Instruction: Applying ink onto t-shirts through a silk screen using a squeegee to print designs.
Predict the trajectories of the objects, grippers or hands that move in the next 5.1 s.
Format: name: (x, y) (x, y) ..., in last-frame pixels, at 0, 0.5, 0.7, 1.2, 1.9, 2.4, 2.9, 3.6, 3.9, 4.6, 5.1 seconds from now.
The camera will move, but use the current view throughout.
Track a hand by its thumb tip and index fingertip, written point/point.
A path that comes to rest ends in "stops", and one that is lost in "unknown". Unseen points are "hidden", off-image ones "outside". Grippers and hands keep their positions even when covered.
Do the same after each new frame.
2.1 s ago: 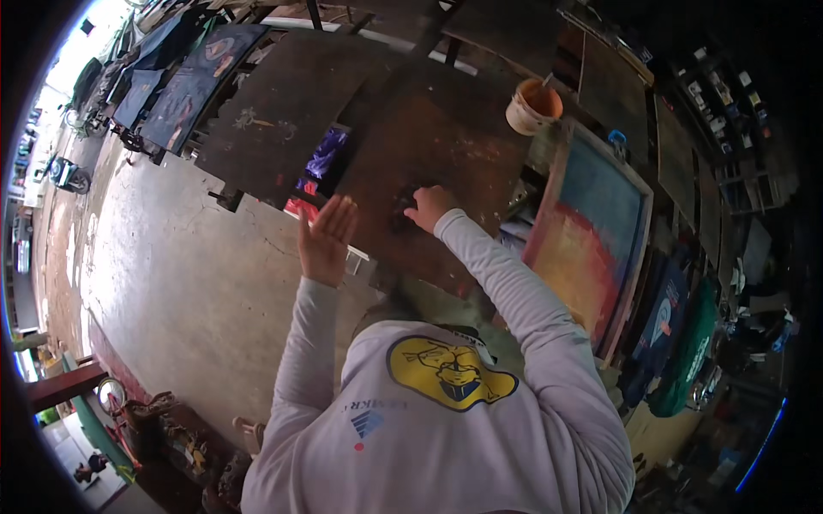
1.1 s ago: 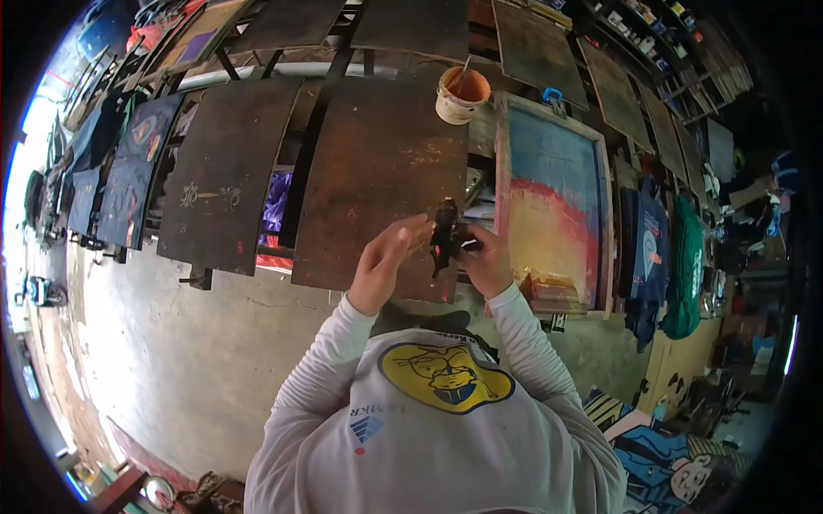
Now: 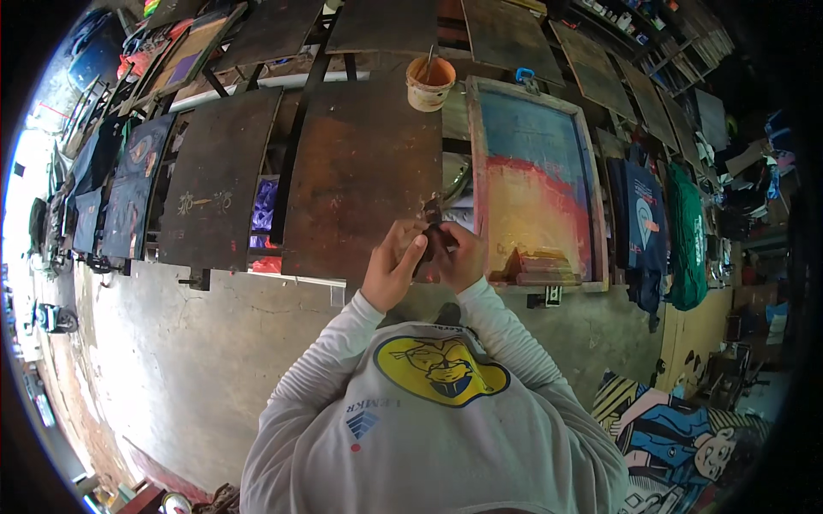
dark ink-stained rag: (433, 236) (472, 229) (467, 241) (493, 275) (493, 282) (523, 249) (487, 263) (462, 237) (491, 223) (515, 234) (491, 238)
left hand: (421, 239)/(423, 231) (395, 232)/(437, 226) (443, 243)/(470, 235) (466, 274)/(491, 280) (516, 314)/(509, 276) (458, 296)/(483, 273) (501, 287)/(503, 269) (440, 264)/(461, 234) (485, 254)/(491, 224) unknown
right hand: (435, 235)/(438, 230) (494, 233)/(490, 227) (493, 252)/(491, 241) (524, 284)/(523, 278) (525, 300)/(525, 289) (553, 265)/(546, 260) (517, 276)/(512, 272) (482, 250)/(474, 246) (516, 228)/(507, 222) (538, 250)/(534, 243) (530, 240)/(519, 239)

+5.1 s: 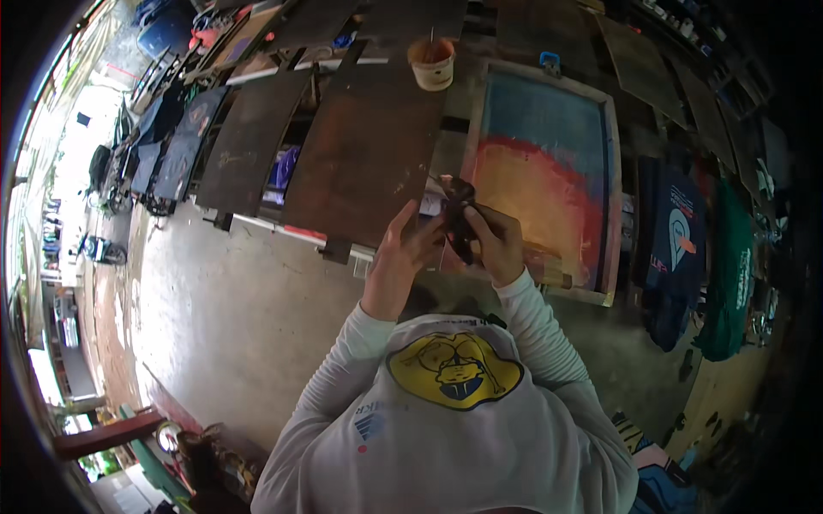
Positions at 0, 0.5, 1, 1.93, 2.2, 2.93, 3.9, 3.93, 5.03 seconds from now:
dark ink-stained rag: (458, 215) (439, 214) (390, 179) (364, 171) stops
wooden squeegee: (540, 271) (540, 271) (540, 271) (540, 271) (522, 267) (511, 224) (505, 253) (505, 253) (521, 169)
left hand: (387, 234)/(414, 204) (339, 210)/(370, 206) (301, 189)/(305, 179) (481, 269)/(489, 261) (488, 282)/(492, 261) (490, 224)/(493, 203) (476, 256)/(488, 236) (475, 256)/(488, 236) (507, 158)/(513, 144)
right hand: (471, 210)/(463, 209) (438, 199)/(439, 197) (371, 184)/(389, 162) (554, 303)/(568, 278) (551, 296)/(560, 273) (532, 237)/(537, 211) (535, 270)/(535, 249) (534, 270)/(536, 249) (535, 175)/(545, 161)

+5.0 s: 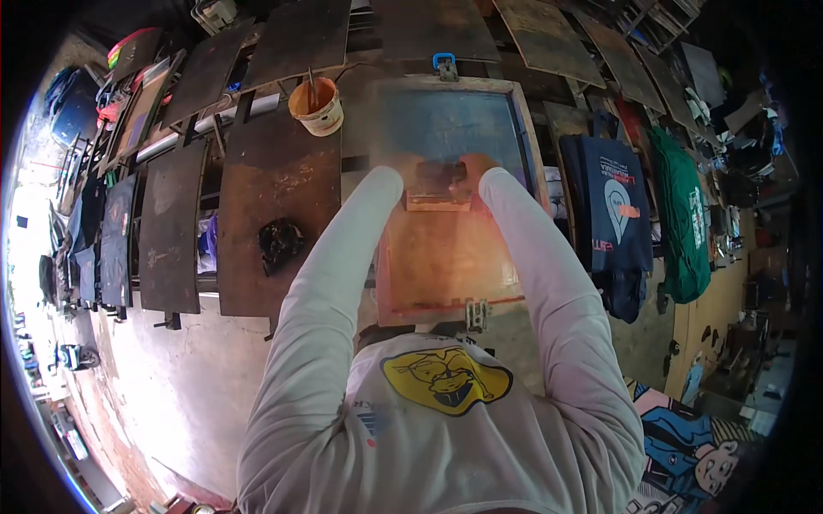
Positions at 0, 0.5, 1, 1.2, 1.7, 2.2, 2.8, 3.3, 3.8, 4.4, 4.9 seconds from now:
wooden squeegee: (438, 184) (442, 183) (447, 205) (441, 249) (440, 240) (439, 202) (444, 223) (435, 174) (431, 179) (443, 214) (437, 165)
left hand: (419, 183)/(423, 163) (423, 185)/(426, 163) (418, 214)/(425, 196) (410, 265)/(418, 242) (410, 252)/(420, 231) (409, 207)/(411, 195) (410, 225)/(410, 216) (419, 188)/(404, 163) (432, 191)/(410, 171) (442, 233)/(429, 199) (437, 177)/(407, 166)
right hand: (453, 190)/(461, 171) (453, 188)/(466, 165) (479, 216)/(480, 198) (469, 259)/(467, 241) (474, 244)/(476, 230) (468, 206)/(472, 202) (471, 230)/(475, 223) (457, 178)/(463, 172) (460, 184)/(461, 179) (464, 224)/(474, 213) (461, 173)/(468, 170)

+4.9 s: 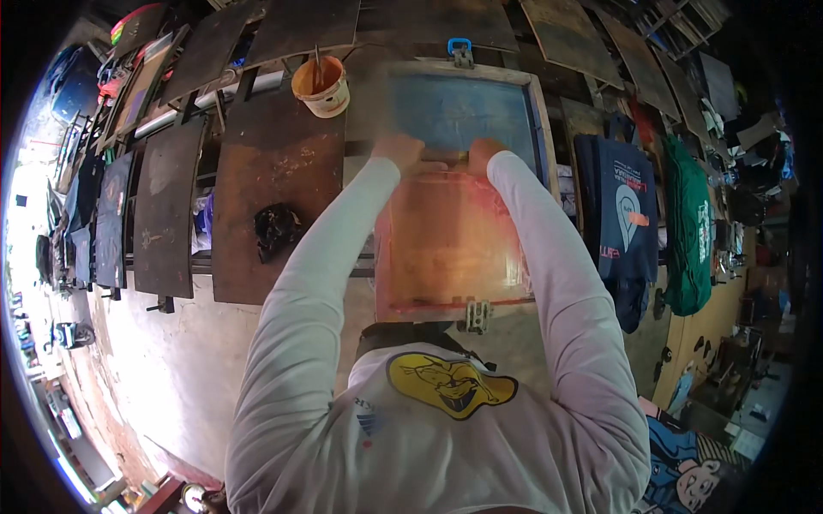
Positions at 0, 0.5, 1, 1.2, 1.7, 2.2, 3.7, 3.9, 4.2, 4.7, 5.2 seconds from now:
wooden squeegee: (445, 158) (437, 227) (445, 202) (444, 155) (443, 152) (445, 220) (440, 179) (436, 236) (440, 274) (441, 160) (436, 164)
left hand: (445, 170)/(413, 157) (440, 241)/(418, 209) (440, 212)/(415, 189) (442, 169)/(411, 153) (442, 161)/(412, 147) (453, 227)/(433, 205) (429, 193)/(410, 174) (426, 246)/(409, 225) (430, 283)/(411, 264) (431, 176)/(411, 157) (429, 181)/(411, 161)
right hand: (470, 167)/(476, 164) (464, 232)/(469, 220) (467, 212)/(470, 199) (469, 161)/(472, 154) (468, 160)/(471, 154) (469, 225)/(473, 215) (466, 187)/(467, 180) (465, 240)/(469, 231) (467, 277)/(470, 266) (467, 165)/(468, 159) (461, 174)/(466, 167)

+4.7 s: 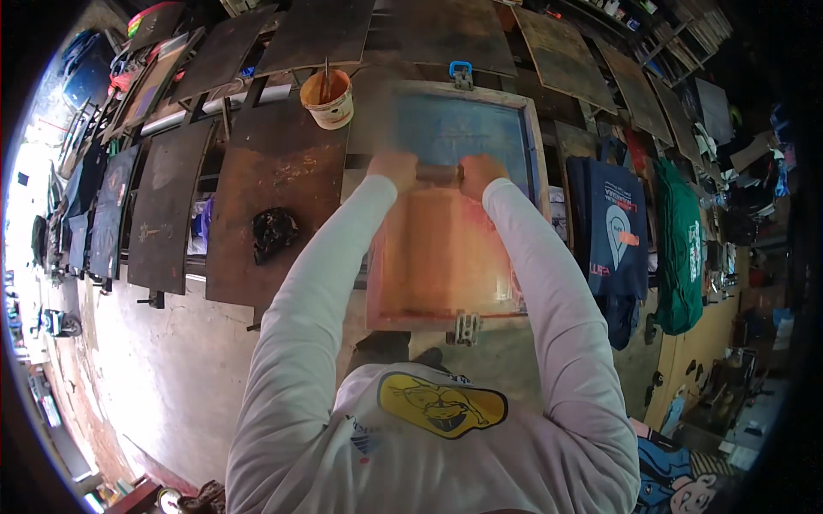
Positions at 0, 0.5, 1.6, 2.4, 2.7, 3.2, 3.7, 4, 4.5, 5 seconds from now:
wooden squeegee: (437, 173) (432, 178) (444, 170) (433, 282) (435, 225) (435, 205) (428, 283) (430, 270) (434, 172) (433, 191)
left hand: (427, 188)/(409, 169) (425, 194)/(408, 174) (434, 181)/(415, 166) (423, 286)/(406, 265) (429, 237)/(414, 211) (421, 213)/(407, 190) (418, 290)/(402, 271) (421, 280)/(402, 261) (426, 187)/(405, 171) (425, 204)/(409, 184)
right hand: (462, 179)/(464, 174) (456, 189)/(461, 182) (468, 178)/(470, 174) (454, 282)/(462, 273) (464, 232)/(465, 226) (457, 210)/(460, 204) (457, 287)/(461, 274) (460, 275)/(462, 262) (453, 183)/(459, 175) (458, 196)/(461, 192)

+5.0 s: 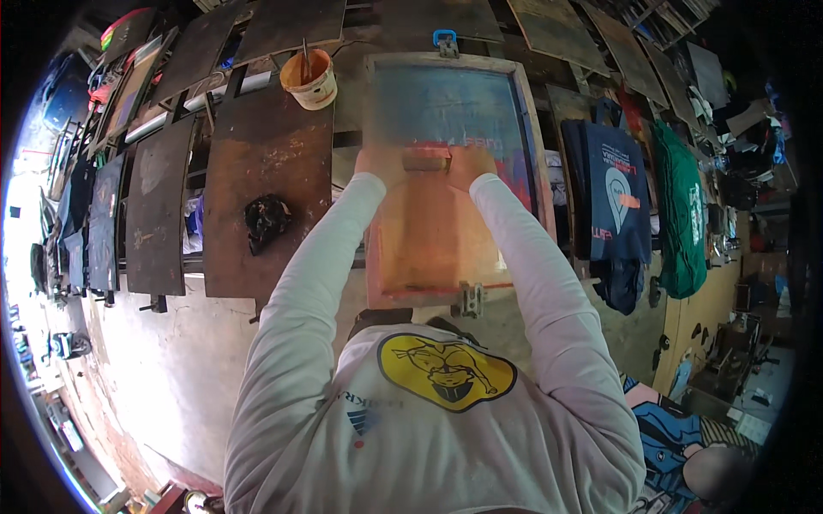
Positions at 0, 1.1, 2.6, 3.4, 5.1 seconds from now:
wooden squeegee: (426, 162) (424, 143) (426, 217) (435, 268) (433, 268)
left hand: (419, 176)/(400, 158) (418, 160)/(397, 142) (410, 228)/(395, 203) (412, 280)/(402, 258) (414, 282)/(400, 263)
right hand: (452, 166)/(455, 161) (442, 152)/(454, 144) (450, 217)/(455, 209) (462, 272)/(463, 256) (465, 270)/(466, 259)

